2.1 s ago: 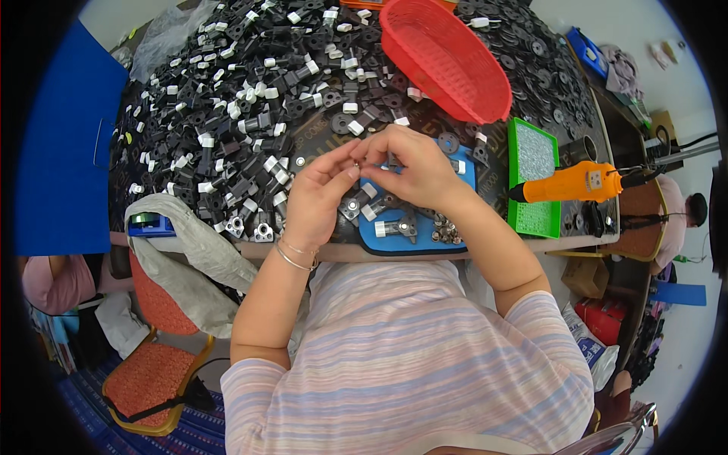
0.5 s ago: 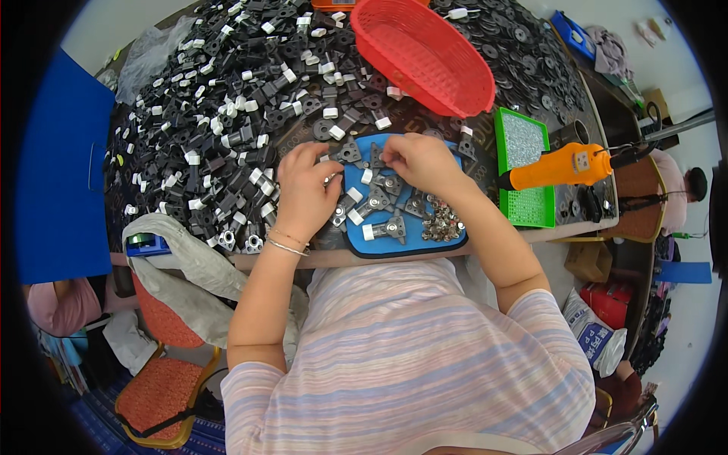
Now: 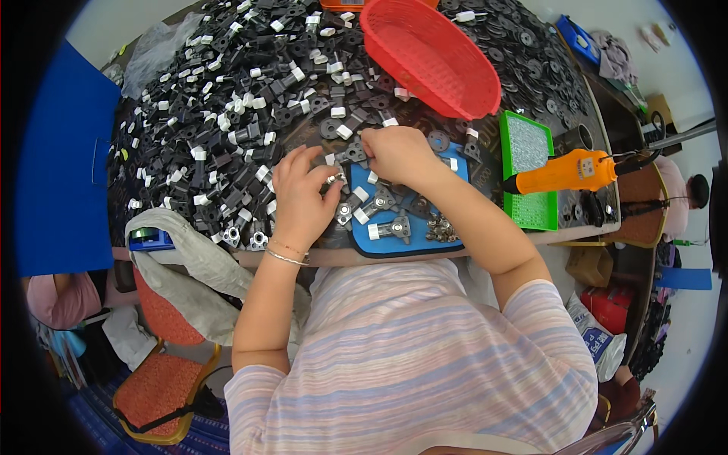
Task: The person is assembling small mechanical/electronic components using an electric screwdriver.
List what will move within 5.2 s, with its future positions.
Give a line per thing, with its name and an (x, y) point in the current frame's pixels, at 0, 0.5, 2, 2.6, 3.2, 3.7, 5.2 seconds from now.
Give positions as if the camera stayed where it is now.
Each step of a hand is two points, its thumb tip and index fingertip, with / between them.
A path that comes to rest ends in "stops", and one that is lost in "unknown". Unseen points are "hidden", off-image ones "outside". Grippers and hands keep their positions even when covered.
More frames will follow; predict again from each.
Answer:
black bracket with white tip: (471, 143) (471, 143) (471, 143) (471, 143) (463, 144) (464, 143) (466, 182)
black bracket with white tip: (348, 154) (347, 156) (351, 153) (400, 158) stops
left hand: (336, 185)/(334, 174) (291, 193)/(287, 179) (300, 165)/(298, 163) (368, 175)/(372, 161) (373, 186)/(372, 171) (371, 186)/(371, 173) (363, 190)/(362, 175)
right hand: (379, 157)/(374, 151) (375, 156)/(368, 151) (342, 161)/(343, 141) (418, 157)/(420, 148) (471, 144)/(477, 138) (468, 148)/(475, 131) (470, 198)/(481, 188)

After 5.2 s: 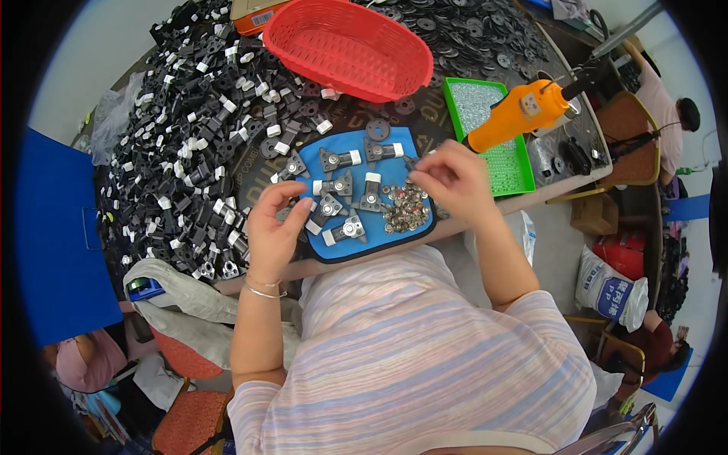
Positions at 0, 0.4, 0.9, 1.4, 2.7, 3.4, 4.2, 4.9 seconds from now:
orange electric screwdriver: (519, 115) (499, 97) (555, 116) (554, 121) (541, 129) stops
black plastic disc: (378, 130) (379, 129) (381, 124) (407, 163) (414, 167) (424, 164) (417, 165) (417, 165)
left hand: (308, 200)/(305, 186) (378, 141)/(370, 125) (381, 139)/(376, 119) (410, 175)/(402, 156) (421, 208)/(422, 171) (418, 183)/(419, 156) (412, 186)/(410, 158) (413, 184)/(410, 155)
right hand: (419, 182)/(428, 168) (441, 120)/(491, 82) (506, 122)/(531, 94) (514, 122)/(530, 101) (497, 134)/(516, 110) unknown

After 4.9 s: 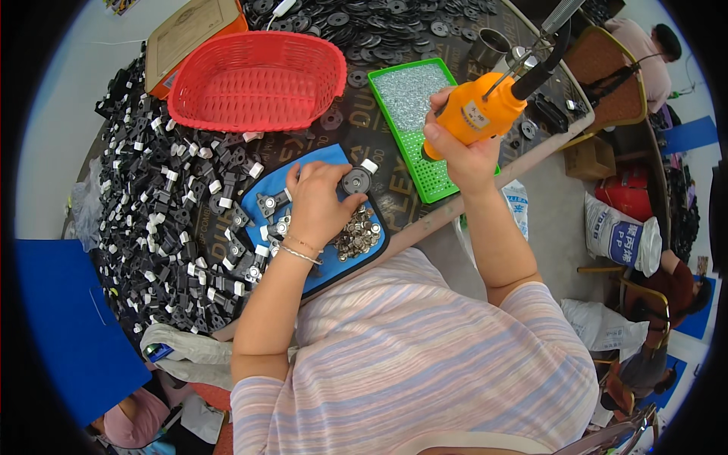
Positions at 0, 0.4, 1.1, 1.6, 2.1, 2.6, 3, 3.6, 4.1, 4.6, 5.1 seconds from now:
orange electric screwdriver: (473, 111) (478, 110) (485, 117) (477, 116) (477, 116) (403, 128) (403, 121) (473, 99) (509, 130) (492, 123) (497, 122)
black plastic disc: (331, 118) (331, 118) (331, 118) (331, 118) (331, 118) (331, 118) (331, 118) (331, 118) (335, 109) (316, 166) (304, 179)
left hand: (360, 199)/(349, 171) (361, 200)/(349, 175) (361, 202)/(350, 177) (361, 203)/(349, 175) (360, 202)/(349, 175) (361, 201)/(349, 177) (361, 205)/(351, 177) (365, 187)/(358, 159) (334, 119)/(336, 113) (315, 166)/(321, 153) (307, 195)/(299, 173)

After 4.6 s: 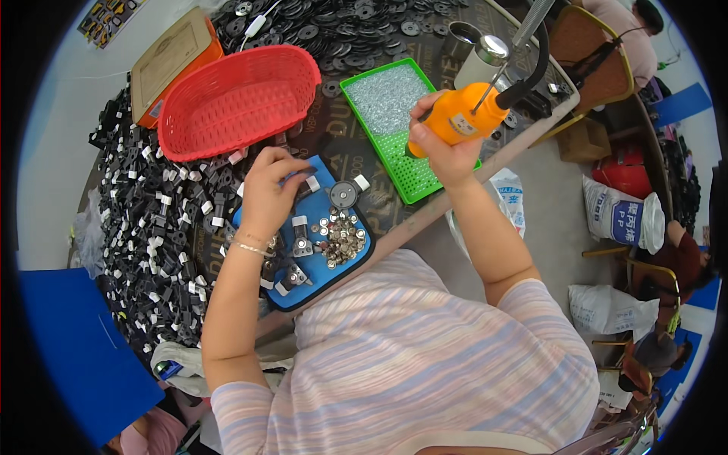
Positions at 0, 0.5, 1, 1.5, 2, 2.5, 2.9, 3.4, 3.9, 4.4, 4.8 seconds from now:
orange electric screwdriver: (461, 117) (466, 115) (476, 127) (455, 131) (397, 118) (287, 137) (273, 124) (451, 95) (488, 113) (493, 112) (489, 121)
red plastic basket: (238, 104) (238, 104) (238, 104) (238, 104) (238, 104) (238, 104) (238, 104) (238, 104) (215, 96) (147, 207) (167, 225)
black plastic disc: (295, 180) (284, 194) (286, 196) (291, 194) (292, 194) (293, 194) (297, 193) (317, 171) stops
black bracket with white tip: (306, 187) (304, 187) (308, 186) (310, 186) (311, 186) (313, 187) (314, 188) (331, 164) stops
left hand: (297, 179)/(301, 167) (292, 208)/(282, 187) (298, 209)/(285, 177) (300, 211)/(294, 180) (304, 210)/(293, 182) (307, 206)/(296, 178) (307, 209)/(299, 183) (335, 176)/(310, 146) (183, 141)/(175, 132) (173, 258)/(159, 249) (293, 127)/(289, 104)
right hand: (410, 128)/(423, 102) (420, 119)/(434, 97) (417, 137)/(439, 106) (397, 146)/(413, 114) (331, 152)/(339, 114) (256, 181)/(252, 147) (253, 179)/(241, 136) (415, 119)/(413, 80) (453, 129)/(457, 92) (460, 128)/(465, 90) (450, 138)/(459, 98)

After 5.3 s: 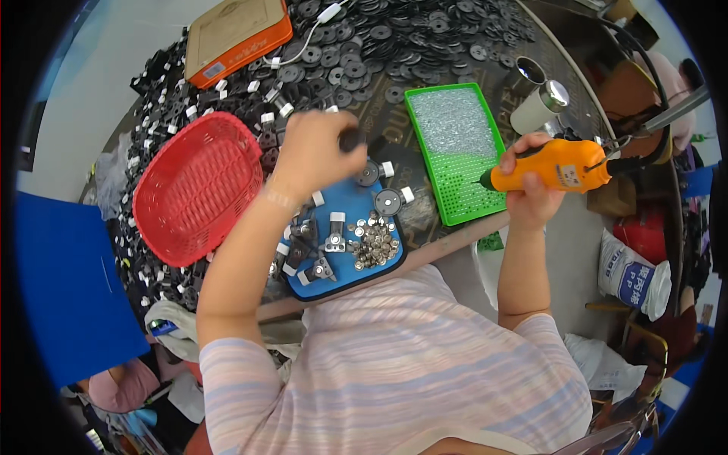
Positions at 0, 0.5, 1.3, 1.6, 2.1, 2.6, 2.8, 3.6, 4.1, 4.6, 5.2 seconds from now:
orange electric screwdriver: (551, 167) (537, 179) (533, 182) (528, 180) (522, 180) (523, 179) (523, 178) (539, 163) (524, 144) (525, 142) (535, 146)
black plastic disc: (351, 140) (332, 247) (332, 231) (329, 250) (326, 250) (334, 246) (334, 241) (335, 241) (356, 225) stops
black bracket with white tip: (337, 232) (337, 232) (337, 232) (337, 232) (337, 232) (337, 232) (333, 230) (337, 228) (346, 214) hidden hidden
left hand: (359, 151)/(351, 129) (317, 254)/(349, 232) (343, 238)/(330, 216) (330, 265)/(342, 237) (329, 265)/(328, 235) (339, 256)/(334, 232) (340, 253)/(333, 228) (341, 251)/(334, 225) (365, 231)/(344, 216) (357, 246)/(347, 206) (356, 238)/(354, 212)
right hand: (526, 176)/(531, 140) (510, 193)/(517, 145) (506, 196)/(514, 149) (501, 193)/(509, 149) (492, 193)/(503, 149) unknown

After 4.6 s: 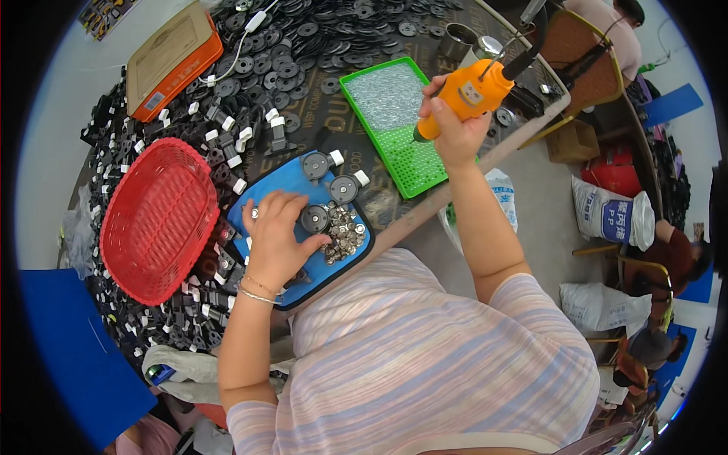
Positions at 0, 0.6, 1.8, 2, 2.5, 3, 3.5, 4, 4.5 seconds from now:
orange electric screwdriver: (468, 96) (477, 95) (440, 110) (430, 105) (431, 119) (428, 120) (430, 115) (310, 133) (404, 110)
green screw tray: (396, 125) (396, 125) (378, 138) (390, 130) (374, 139) stops
left hand: (324, 240)/(305, 202) (321, 233)/(314, 207) (323, 232)/(317, 207) (323, 231)/(316, 208) (323, 232)/(316, 204) (322, 233)/(317, 203) (266, 232)/(249, 195) (250, 223)/(245, 200) (284, 153)/(286, 136)
right hand: (428, 100)/(439, 79) (443, 101)/(451, 75) (389, 149)/(378, 102) (387, 130)/(394, 96) (384, 142)/(389, 109) (387, 139)/(393, 110) (394, 131)/(399, 102) (268, 173)/(269, 129) (375, 130)/(370, 92)

